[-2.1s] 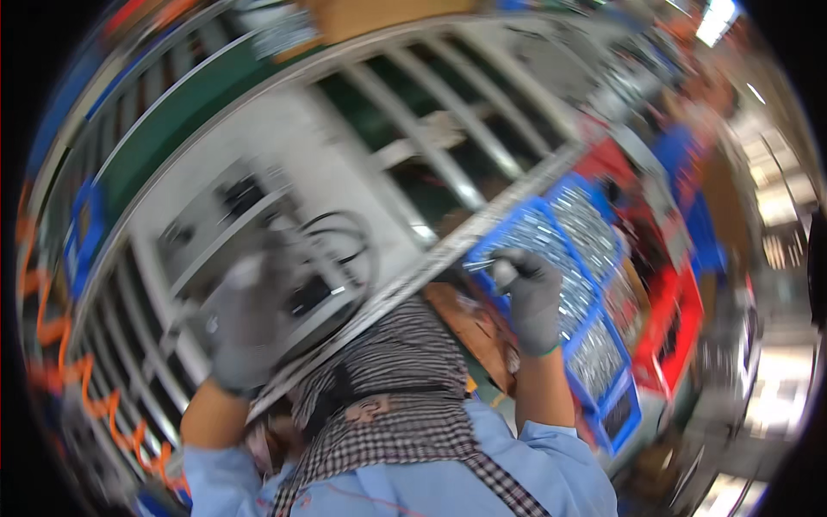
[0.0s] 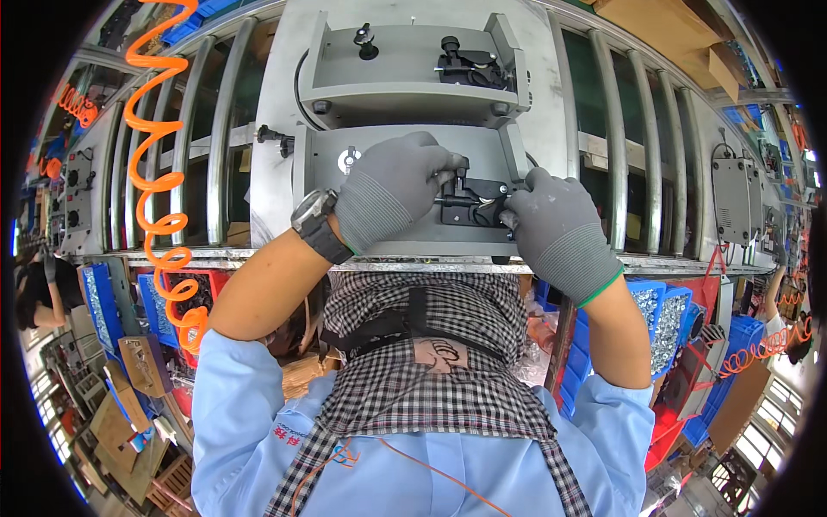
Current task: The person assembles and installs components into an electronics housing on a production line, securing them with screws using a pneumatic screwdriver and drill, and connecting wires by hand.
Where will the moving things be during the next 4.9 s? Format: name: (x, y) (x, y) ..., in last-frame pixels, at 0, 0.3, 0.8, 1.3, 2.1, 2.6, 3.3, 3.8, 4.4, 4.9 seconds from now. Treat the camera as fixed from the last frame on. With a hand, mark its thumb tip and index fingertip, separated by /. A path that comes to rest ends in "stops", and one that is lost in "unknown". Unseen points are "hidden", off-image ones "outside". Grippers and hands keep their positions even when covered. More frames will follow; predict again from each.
bunch of long silver screws: hidden hidden (417, 173) (438, 189) hidden hidden hidden hidden (587, 250) hidden
left hand: (447, 174)/(450, 164) (442, 187)/(444, 175) (425, 156)/(439, 142) (436, 177)/(453, 167) (443, 65)/(460, 65) (443, 61)/(433, 53) (446, 69)/(437, 60) (427, 72)/(427, 65) (598, 260)/(597, 235) (563, 303)/(586, 282)
right hand: (520, 220)/(525, 212) (516, 222)/(522, 215) (506, 216)/(503, 193) (462, 211)/(464, 175) (522, 99)/(516, 90) (523, 101)/(521, 95) (508, 106)/(509, 101) (495, 84)/(491, 78) (512, 279)/(519, 267) (506, 275)/(523, 260)

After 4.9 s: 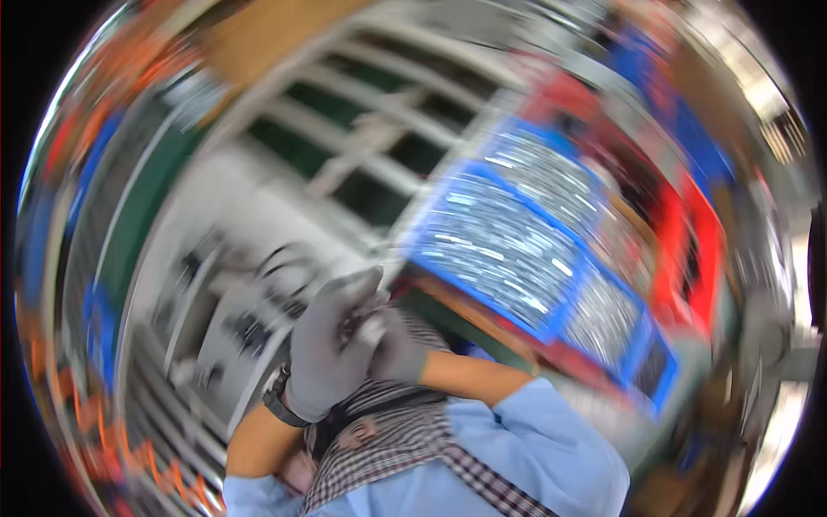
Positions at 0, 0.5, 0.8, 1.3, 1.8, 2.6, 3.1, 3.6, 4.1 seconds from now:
silver pneumatic screwdriver with orange coiled hose: hidden hidden outside (330, 184) (321, 154) (317, 159) (311, 160) (302, 158) (313, 153)
left hand: (365, 325)/(361, 291) (336, 486)/(328, 491) (276, 508)/(265, 514) (189, 282)/(162, 257) (236, 292)/(215, 262) (233, 294)/(215, 262) (237, 287)/(217, 259) (251, 278)/(230, 254) (251, 277)/(231, 252)
right hand: (343, 340)/(338, 319) (311, 452)/(297, 450) (320, 498)/(273, 492) (327, 182)/(304, 188) (312, 152)/(308, 149) (308, 161)/(306, 156) (304, 161)/(296, 157) (297, 156)/(290, 149) (305, 154)/(300, 149)

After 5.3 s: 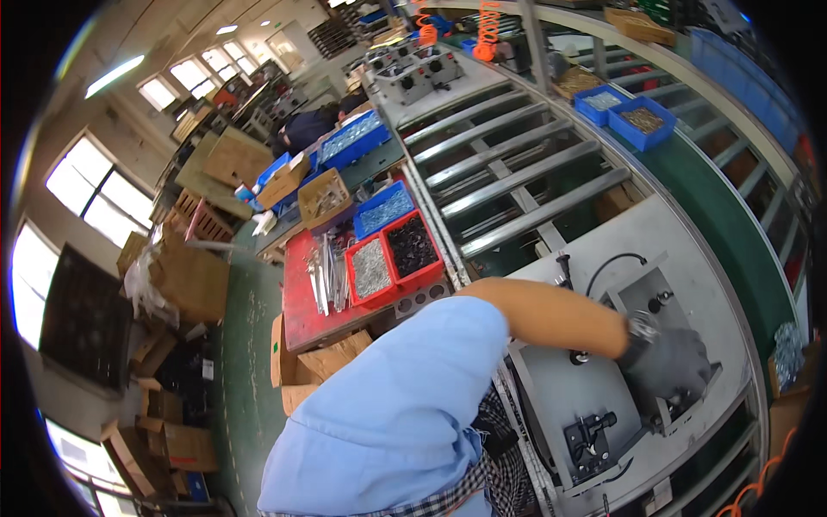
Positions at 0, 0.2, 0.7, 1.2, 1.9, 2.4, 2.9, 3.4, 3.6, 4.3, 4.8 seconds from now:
silver pneumatic screwdriver with orange coiled hose: outside outside outside outside outside outside outside outside outside (611, 502) (610, 506)
left hand: (658, 403)/(681, 397) (590, 416)/(626, 405) (549, 432)/(589, 417) (551, 439)/(589, 426) (554, 442)/(590, 431) (548, 416)/(616, 398) (550, 430)/(610, 409) (542, 433)/(602, 413) (543, 433)/(598, 413) (550, 432)/(604, 407) (548, 434)/(597, 409)
right hand: outside outside outside outside outside/(620, 516) outside outside (569, 499)/(634, 509) (557, 497)/(623, 508) (598, 464)/(666, 479) (598, 476)/(617, 471)

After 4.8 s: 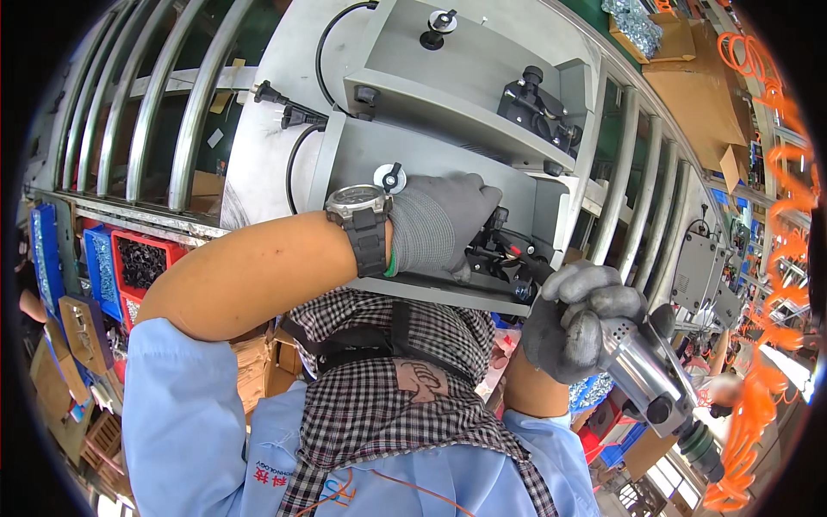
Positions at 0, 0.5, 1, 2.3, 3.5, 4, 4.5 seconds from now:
silver pneumatic screwdriver with orange coiled hose: (631, 362) (628, 373) (625, 366) (708, 278) (678, 125) (730, 186) (694, 234)
left hand: (454, 270)/(475, 198) (450, 268)/(473, 202) (450, 269)/(472, 205) (480, 141)/(521, 89) (472, 144)/(515, 90) stops
right hand: (587, 333)/(599, 304) (569, 332)/(577, 317) (576, 334)/(597, 313) (669, 245)/(672, 218) (571, 103)/(632, 44) (695, 164)/(684, 139) (655, 212)/(669, 203)

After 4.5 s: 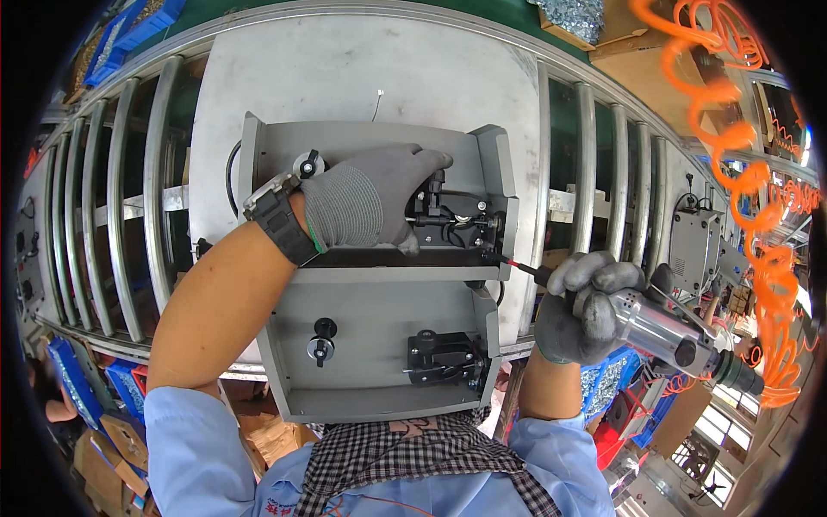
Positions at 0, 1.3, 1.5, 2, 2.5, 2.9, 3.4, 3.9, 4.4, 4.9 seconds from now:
silver pneumatic screwdriver with orange coiled hose: (646, 326) (650, 327) (635, 336) (679, 324) (636, 304) (625, 220) (644, 199) (556, 214) hidden hidden
left hand: (405, 240)/(438, 160) (409, 238)/(441, 161) (408, 250)/(436, 170) (415, 234)/(441, 167) (411, 236)/(435, 178) (412, 239)/(436, 170) (414, 231)/(435, 174) (435, 219)/(447, 165) (206, 350)/(188, 346) (184, 354)/(170, 348)
right hand: (596, 309)/(619, 285) (531, 310)/(615, 256) (528, 328)/(614, 262) (587, 295)/(622, 239) (526, 296)/(650, 187) (467, 209)/(557, 142) (563, 209)/(581, 155) (472, 219)/(481, 195) (474, 223)/(477, 209) (417, 350)/(427, 315)

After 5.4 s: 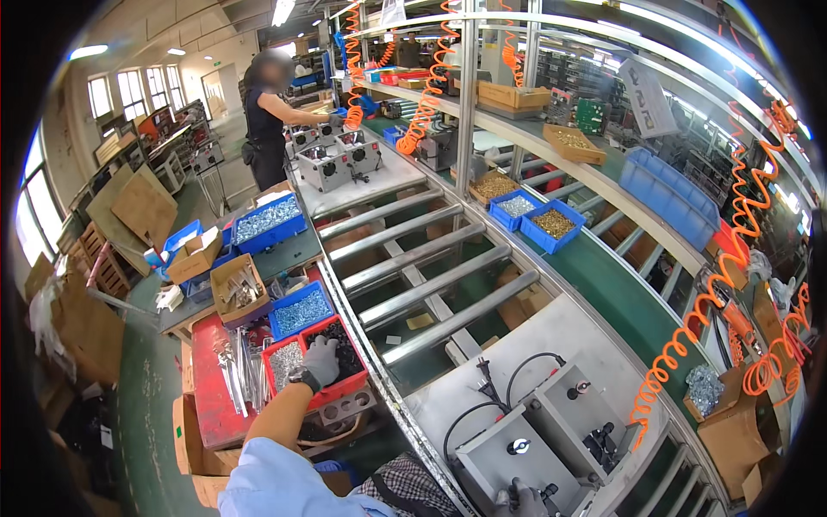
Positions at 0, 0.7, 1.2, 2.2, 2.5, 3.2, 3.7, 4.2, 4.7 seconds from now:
handful of small black plastic parts: hidden hidden (329, 347) outside outside (522, 489) hidden hidden hidden
left hand: (334, 358)/(330, 346) (317, 336)/(319, 331) (324, 338)/(333, 335) outside outside (520, 495)/(533, 487) outside/(531, 508) outside (555, 516)/(577, 492)
right hand: (499, 494)/(511, 489) (514, 493)/(527, 480) (525, 503)/(537, 491) outside outside outside outside outside outside/(566, 507)

